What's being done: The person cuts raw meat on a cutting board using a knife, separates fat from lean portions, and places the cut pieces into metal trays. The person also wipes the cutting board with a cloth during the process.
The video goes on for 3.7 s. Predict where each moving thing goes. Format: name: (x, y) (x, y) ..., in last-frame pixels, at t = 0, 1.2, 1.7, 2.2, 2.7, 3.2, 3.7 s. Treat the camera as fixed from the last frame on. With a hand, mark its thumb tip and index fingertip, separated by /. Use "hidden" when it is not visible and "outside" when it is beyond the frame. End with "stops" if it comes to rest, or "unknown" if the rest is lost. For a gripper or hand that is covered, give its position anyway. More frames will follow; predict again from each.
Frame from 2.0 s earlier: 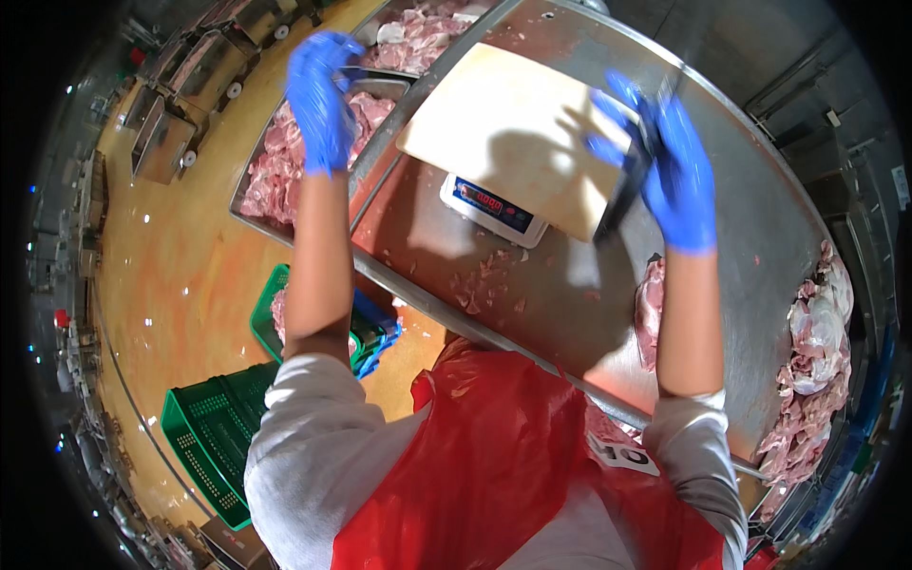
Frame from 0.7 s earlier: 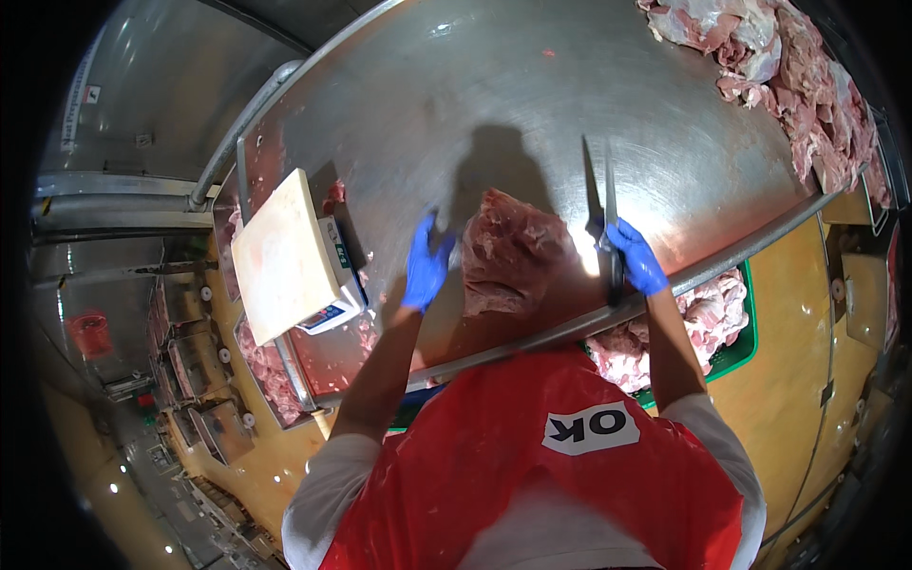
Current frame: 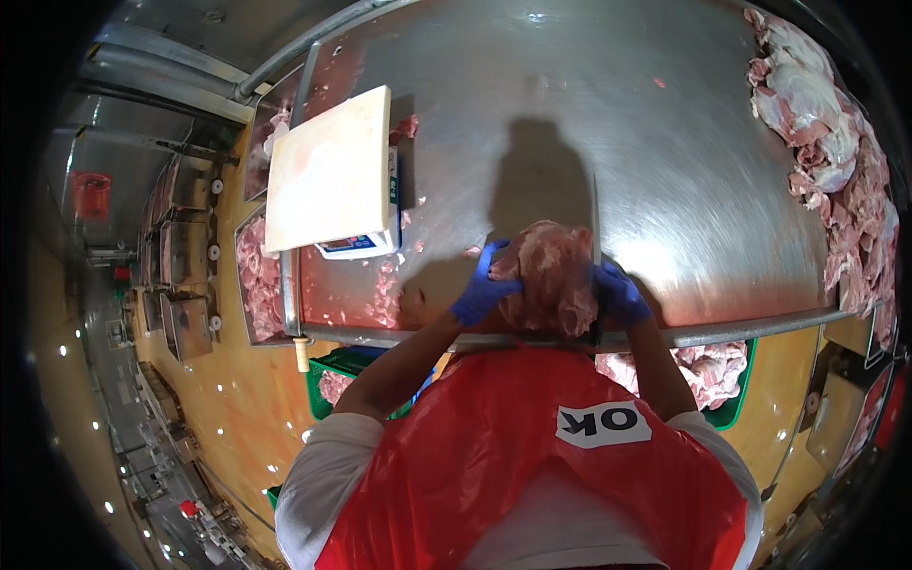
black-handled knife: (597, 256) (329, 112) (309, 183) (336, 213) (362, 276) (299, 181) (350, 260)
lean chunk of raw meat: (549, 278) (316, 174) (319, 161) (313, 169) (308, 175) (304, 171) (306, 191)
long strip of raw meat: hidden hidden hidden (308, 195) (298, 194) (292, 220) (284, 228)
left hand: (521, 285)/(512, 248) (291, 192)/(285, 172) (299, 184)/(290, 175) (302, 185)/(295, 176) (282, 184)/(278, 171) (291, 204)/(282, 183) (281, 217)/(277, 200)
right hand: (599, 268)/(587, 262) (328, 118)/(334, 125) (308, 190)/(318, 181) (330, 220)/(337, 202) (367, 297)/(370, 282) (299, 199)/(306, 190) (353, 282)/(357, 263)

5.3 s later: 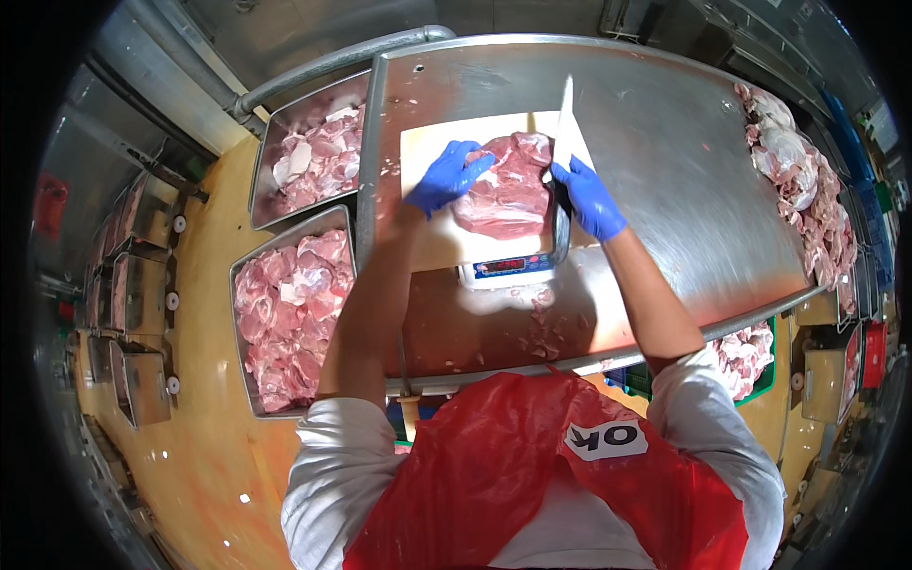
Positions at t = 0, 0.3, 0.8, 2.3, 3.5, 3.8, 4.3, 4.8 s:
black-handled knife: (561, 161) (576, 118) (476, 199) (601, 242) (582, 193) (603, 134) (585, 199) (606, 234)
lean chunk of raw meat: (506, 185) (502, 183) (515, 174) (511, 185) (508, 180) (526, 166) stops
left hand: (488, 169)/(487, 152) (412, 213)/(406, 196) (450, 194)/(447, 185) (437, 88)/(433, 77) (470, 194)/(458, 150) (520, 207)/(506, 178) (554, 225)/(539, 211) (542, 224)/(536, 223)
right hand: (552, 170)/(544, 166) (567, 133)/(566, 135) (473, 216)/(481, 208) (587, 260)/(580, 260) (573, 189)/(566, 182) (594, 138)/(590, 143) (591, 218)/(591, 215) (615, 246)/(613, 232)

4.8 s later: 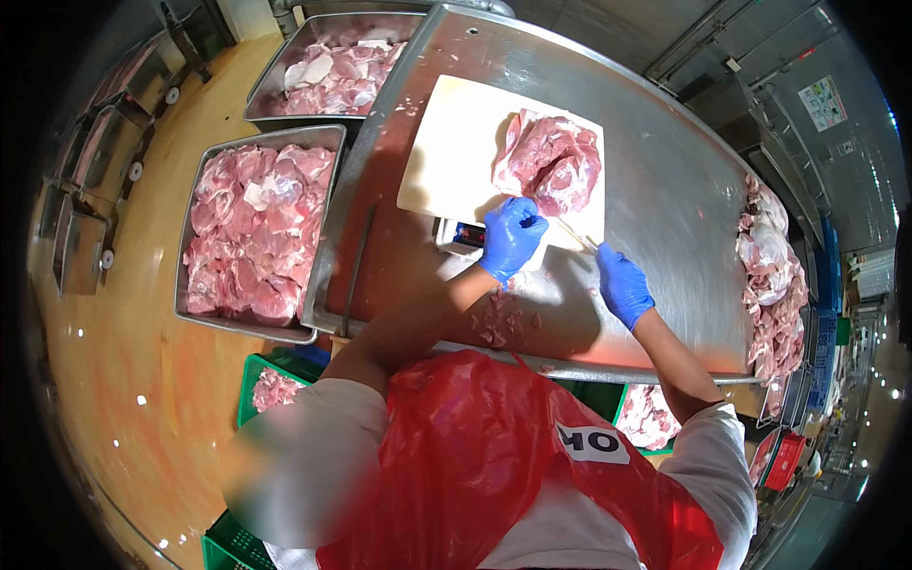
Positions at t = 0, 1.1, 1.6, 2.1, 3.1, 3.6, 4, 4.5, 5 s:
black-handled knife: (591, 249) (519, 220) (597, 281) (460, 242) (622, 274) (528, 128) (538, 154) (531, 151) (576, 183)
lean chunk of raw meat: (549, 162) (549, 162) (549, 162) (549, 162) (538, 143) (510, 142) stops
small meat trimming: hidden (466, 218) (458, 232) (409, 81) hidden hidden hidden hidden hidden
left hand: (538, 216)/(534, 213) (454, 216)/(460, 213) (448, 230)/(451, 227) (397, 51)/(406, 55) (485, 146)/(513, 130) (476, 162)/(493, 119) (475, 160)/(492, 128) (464, 176)/(476, 145) (469, 180)/(468, 148)
right hand: (595, 263)/(599, 250) (532, 239)/(532, 232) (601, 291)/(601, 284) (473, 268)/(474, 268) (618, 284)/(615, 288) (542, 153)/(544, 142) (556, 174)/(559, 167) (550, 170)/(553, 169) (589, 204)/(593, 199)

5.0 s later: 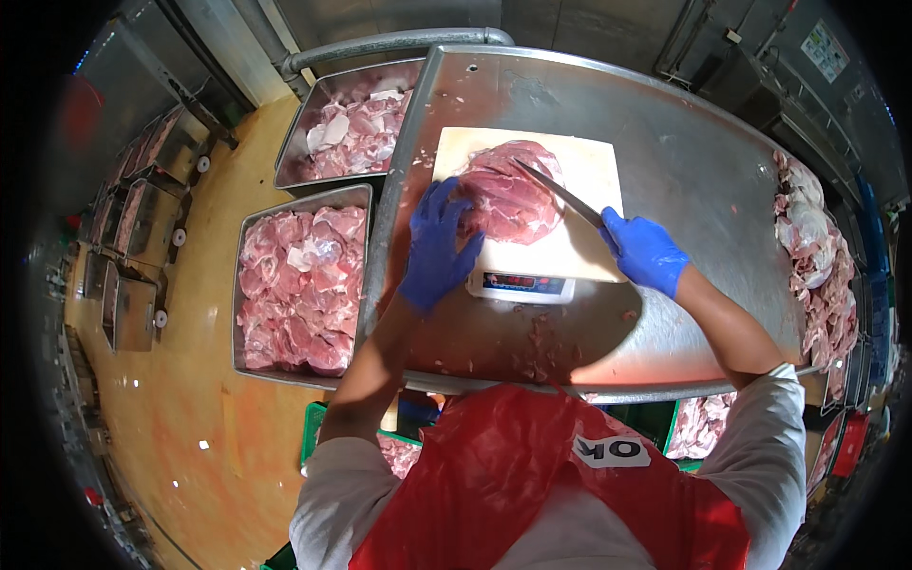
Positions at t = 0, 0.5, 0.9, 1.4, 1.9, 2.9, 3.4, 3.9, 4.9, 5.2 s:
black-handled knife: (589, 215) (509, 195) (558, 192) (560, 148) (530, 288) (575, 302) (676, 442) (715, 472) (772, 376) (772, 371)
lean chunk of raw meat: (510, 192) (503, 189) (503, 196) (512, 181) (464, 292) hidden hidden hidden hidden hidden
left hand: (484, 232)/(476, 202) (494, 241)/(500, 215) (472, 231)/(458, 205) (491, 188)/(458, 157) (432, 299)/(422, 257) (365, 335)/(367, 323) (549, 356)/(558, 346) (685, 365)/(690, 360) (807, 286)/(807, 279) (835, 276)/(830, 268)
right hand: (604, 235)/(608, 228) (530, 210)/(531, 204) (578, 211)/(586, 206) (559, 142)/(550, 149) (538, 286)/(521, 265) (575, 327)/(565, 335) (680, 448)/(672, 446) (715, 469)/(710, 468) (770, 373)/(766, 374) (770, 367)/(766, 367)

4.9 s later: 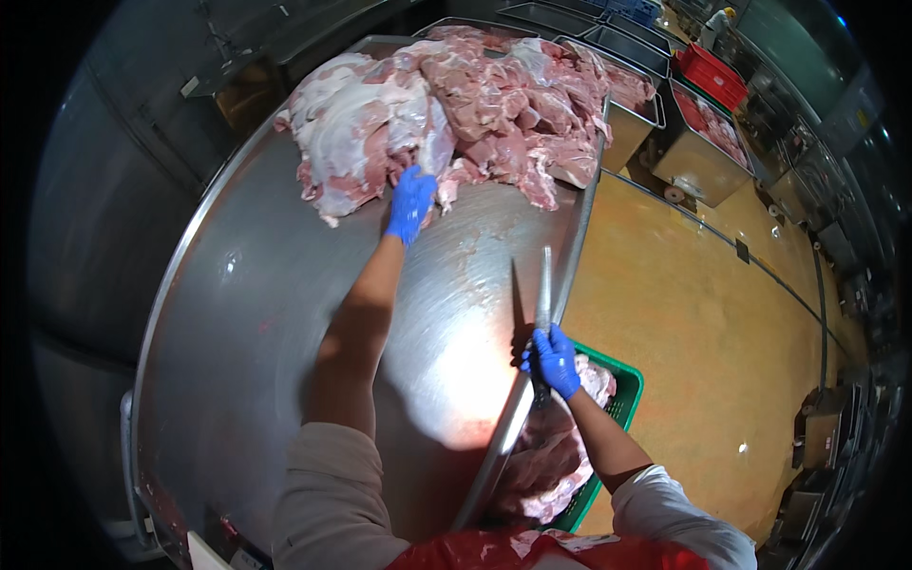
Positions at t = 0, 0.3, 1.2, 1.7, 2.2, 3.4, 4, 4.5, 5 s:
black-handled knife: (543, 325) (534, 326) (535, 327) (504, 351) (406, 415) (401, 420) (437, 477) (462, 551) outside
large ragged slab of raw meat: (477, 93) (486, 95) (464, 154) (409, 357) (292, 476) (265, 484) outside hidden hidden
left hand: (428, 183)/(423, 171) (452, 91)/(440, 93) (418, 230)/(416, 216) (316, 386)/(331, 376) (249, 410)/(221, 404) (342, 505)/(309, 481) (324, 505)/(308, 494) outside outside
right hand: (535, 333)/(533, 338) (523, 336)/(519, 341) (525, 331)/(526, 338) (505, 365)/(511, 370) (409, 436)/(412, 427) (407, 430)/(410, 422) (441, 485)/(439, 488) (457, 564)/(438, 528) outside

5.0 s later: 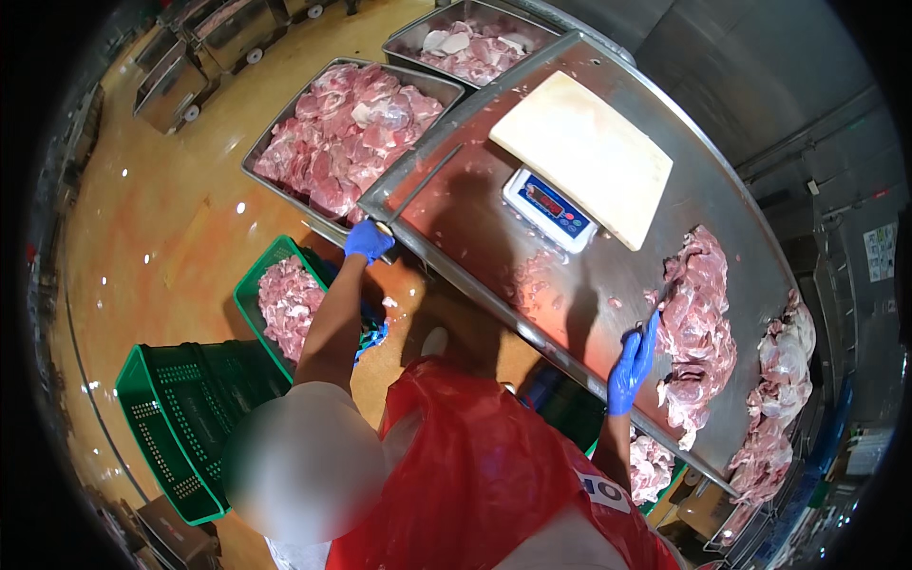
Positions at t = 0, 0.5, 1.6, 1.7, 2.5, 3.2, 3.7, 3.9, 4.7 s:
black-handled knife: (648, 325) (514, 286) hidden hidden (590, 158) (495, 304) (521, 238) (528, 218) (650, 228)
honing steel with pale handle: (409, 199) (407, 291) (437, 325) (448, 319) (343, 341) (342, 337) (438, 331) (429, 319) (490, 271)
left hand: (389, 242)/(382, 244) (418, 365)/(413, 374) (416, 362)/(420, 371) (415, 353)/(420, 364) (298, 372)/(285, 369) (377, 381)/(371, 388) (424, 421)/(422, 409) (412, 407)/(408, 405) (356, 317)/(340, 307)
right hand: (633, 338)/(650, 316) (514, 291)/(515, 266) (522, 225)/(537, 193) (525, 214)/(542, 184) (560, 162)/(533, 175) (497, 315)/(490, 302) (483, 297)/(477, 294) (526, 247)/(530, 226) (598, 241)/(586, 247)

